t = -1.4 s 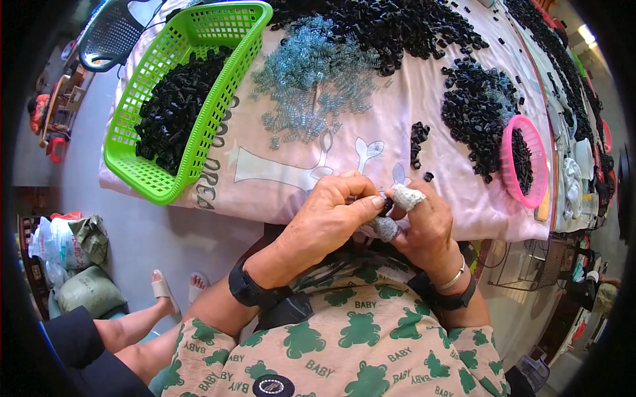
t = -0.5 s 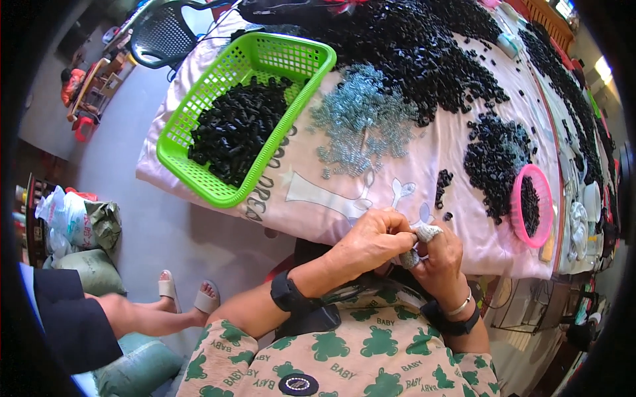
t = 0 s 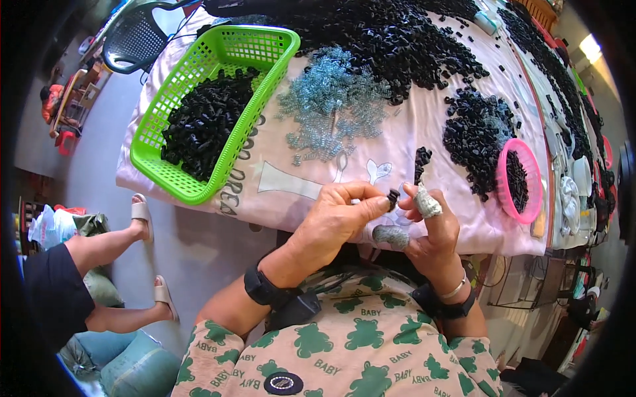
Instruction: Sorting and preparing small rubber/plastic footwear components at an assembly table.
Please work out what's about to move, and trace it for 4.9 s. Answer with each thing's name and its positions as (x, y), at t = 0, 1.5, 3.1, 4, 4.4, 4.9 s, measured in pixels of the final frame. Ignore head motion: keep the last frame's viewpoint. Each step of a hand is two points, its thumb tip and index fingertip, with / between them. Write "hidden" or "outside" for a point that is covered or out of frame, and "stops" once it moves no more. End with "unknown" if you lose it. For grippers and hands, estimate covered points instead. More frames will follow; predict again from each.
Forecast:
black plastic barrel cap: hidden hidden hidden (396, 126) (394, 127) (394, 163)
left hand: (390, 200)/(393, 206) (372, 181)/(376, 191) (373, 185)/(377, 193) (375, 185)/(379, 193) (375, 184)/(380, 192) (367, 177)/(375, 180)
right hand: (391, 224)/(405, 185) (397, 248)/(401, 240) (426, 106)/(416, 95) (424, 123)/(417, 114) (409, 130)/(398, 116) (400, 173)/(413, 141)

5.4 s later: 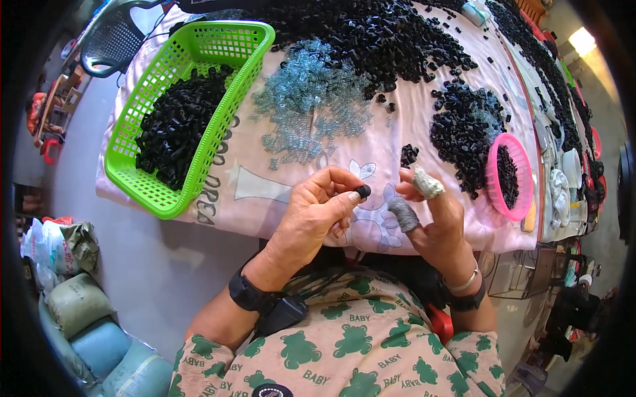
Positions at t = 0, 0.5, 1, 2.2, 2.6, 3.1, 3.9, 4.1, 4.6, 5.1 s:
black plastic barrel cap: (364, 191) (351, 187) (349, 188) (355, 188) (356, 190) (349, 180) (361, 197) (361, 195) stops
left hand: (356, 192)/(360, 185) (346, 194)/(352, 182) (345, 194)/(350, 182) (351, 195)/(360, 179) (349, 199)/(360, 183) (343, 188)/(355, 165) (354, 190)/(366, 191) (355, 197)/(362, 190) stops
right hand: (397, 209)/(402, 171) (425, 224)/(426, 206) (424, 216)/(416, 195) (411, 157)/(400, 140) (418, 172)/(406, 149) (402, 189)/(388, 162) (370, 211)/(367, 184) (375, 208)/(371, 184) (407, 134)/(402, 122) (390, 133)/(386, 122)

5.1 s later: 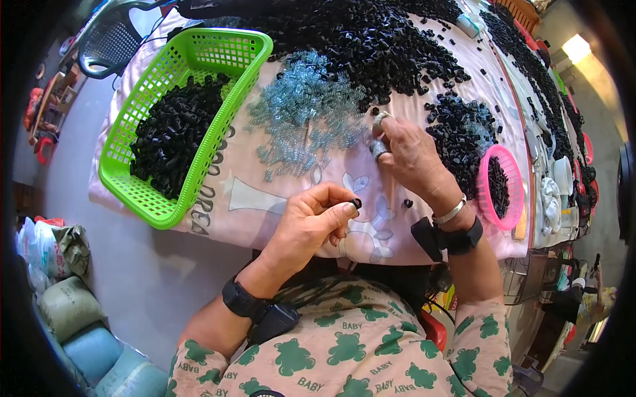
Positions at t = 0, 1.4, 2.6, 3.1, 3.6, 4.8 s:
black plastic barrel cap: (356, 203) (357, 204) (355, 206) (352, 203) (355, 202) (367, 218)
small black plastic insert: (407, 202) (407, 202) (407, 202) (407, 202) (406, 200) (377, 212)
left hand: (352, 206)/(355, 202) (352, 206)/(357, 203) (351, 207)/(353, 202) (346, 206)/(350, 199) (351, 207)/(354, 201) (360, 220)/(363, 215)
right hand: (385, 146)/(381, 135) (384, 230)/(362, 190) (377, 242)/(370, 206) (425, 218)/(425, 203) (412, 210)/(410, 193) (381, 224)/(381, 204)

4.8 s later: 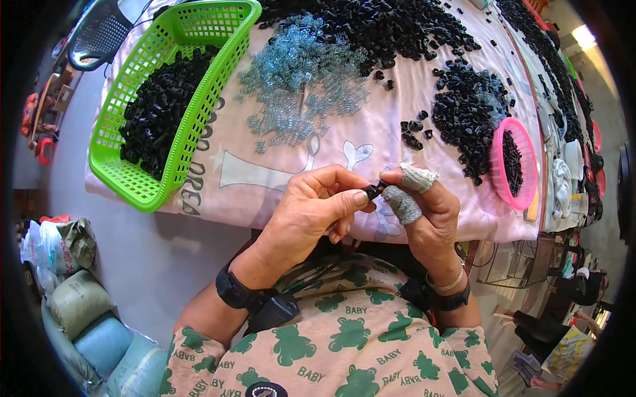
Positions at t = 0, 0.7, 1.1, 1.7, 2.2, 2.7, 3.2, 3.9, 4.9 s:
black plastic barrel cap: (371, 192) (368, 194) (372, 195) (371, 197) (373, 198) (374, 200) (374, 204) (377, 215) (386, 209)
small black plastic insert: (382, 186) (376, 186) (378, 189) (377, 191) (375, 188) (376, 192) (376, 197) (383, 208) (393, 204)
left hand: (362, 195)/(366, 188) (363, 192)/(364, 193) (369, 198)/(369, 194) (367, 200)/(367, 202) (367, 198)/(366, 196) (372, 202)/(376, 200) (372, 206)/(374, 205) (367, 197)/(379, 214) (362, 186)/(373, 210)
right hand: (386, 198)/(386, 176) (391, 205)/(383, 175) (387, 206)/(385, 178) (376, 216)/(380, 179) (382, 212)/(379, 173) (379, 213)/(380, 182) (375, 217)/(382, 187) (377, 224)/(386, 194) (371, 221)/(390, 198)

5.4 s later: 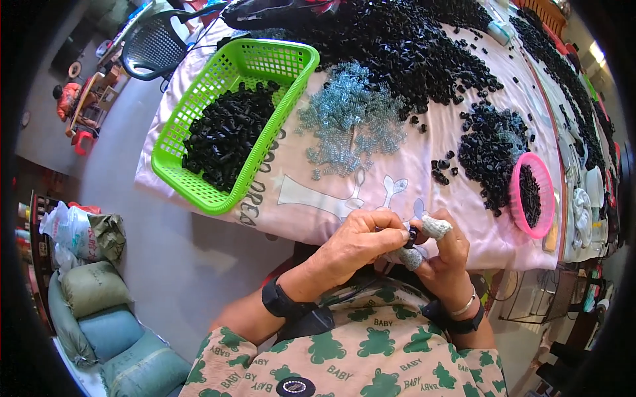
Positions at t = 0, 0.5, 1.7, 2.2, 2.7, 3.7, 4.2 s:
left hand: (408, 233)/(406, 244) (249, 126)/(273, 139) (385, 194)/(389, 198) (383, 195)/(385, 200) (370, 191)/(371, 195) (386, 200)/(390, 204) (364, 191)/(365, 192)
right hand: (400, 248)/(414, 224) (402, 235)/(411, 207) (393, 237)/(398, 223) (391, 257)/(396, 248) (399, 271)/(398, 260) (431, 248)/(431, 236) (405, 256)/(402, 247)

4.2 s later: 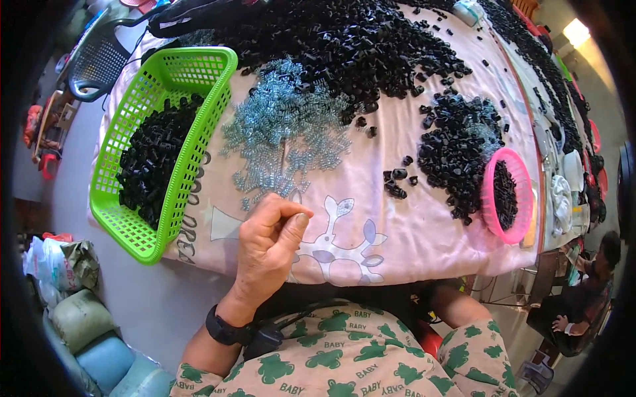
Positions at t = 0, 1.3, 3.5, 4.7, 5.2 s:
black plastic barrel cap: hidden hidden (342, 229) (345, 250) (354, 269)
left hand: (303, 218)/(305, 218) (313, 224)/(317, 222) (329, 224)/(337, 219) (339, 252)/(347, 244) (348, 277)/(354, 269)
right hand: (369, 261)/(366, 251) (385, 273)/(380, 267) (358, 237)/(346, 212) (355, 218)/(345, 199) (338, 195)/(316, 177)

